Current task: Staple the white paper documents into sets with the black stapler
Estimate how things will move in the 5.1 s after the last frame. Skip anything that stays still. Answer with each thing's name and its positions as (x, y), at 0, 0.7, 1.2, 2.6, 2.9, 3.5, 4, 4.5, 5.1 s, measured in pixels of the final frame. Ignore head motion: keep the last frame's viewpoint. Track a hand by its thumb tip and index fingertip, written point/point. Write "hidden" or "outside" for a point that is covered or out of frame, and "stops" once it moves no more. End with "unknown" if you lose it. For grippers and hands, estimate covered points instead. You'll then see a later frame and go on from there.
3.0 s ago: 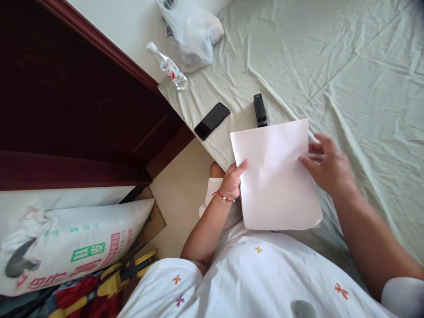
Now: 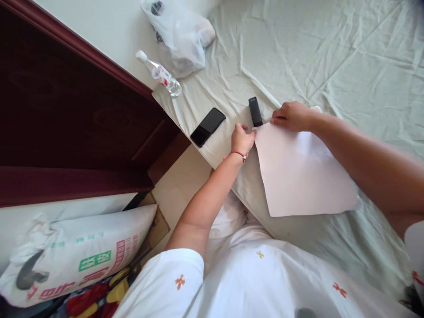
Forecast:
stack of white paper documents: (301, 168) (304, 168) (305, 178) (263, 169) stops
left hand: (254, 131)/(248, 126) (247, 131)/(260, 118) (251, 134)/(252, 120) (238, 181)/(243, 178) (235, 180)/(242, 176) (234, 173)/(240, 173) stops
right hand: (272, 121)/(273, 126) (273, 119)/(275, 123) (277, 126)/(280, 132) (301, 172)/(299, 178) (301, 170)/(302, 174) (301, 170)/(305, 174) (303, 169)/(304, 166) (301, 170)/(305, 175) (302, 169)/(305, 171)

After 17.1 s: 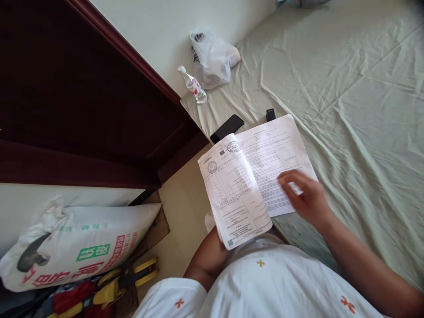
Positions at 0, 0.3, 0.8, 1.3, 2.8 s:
right hand: (283, 185)/(279, 189) (320, 170)/(315, 167) (317, 170)/(313, 169) (315, 171)/(312, 175) (317, 174)/(316, 179)

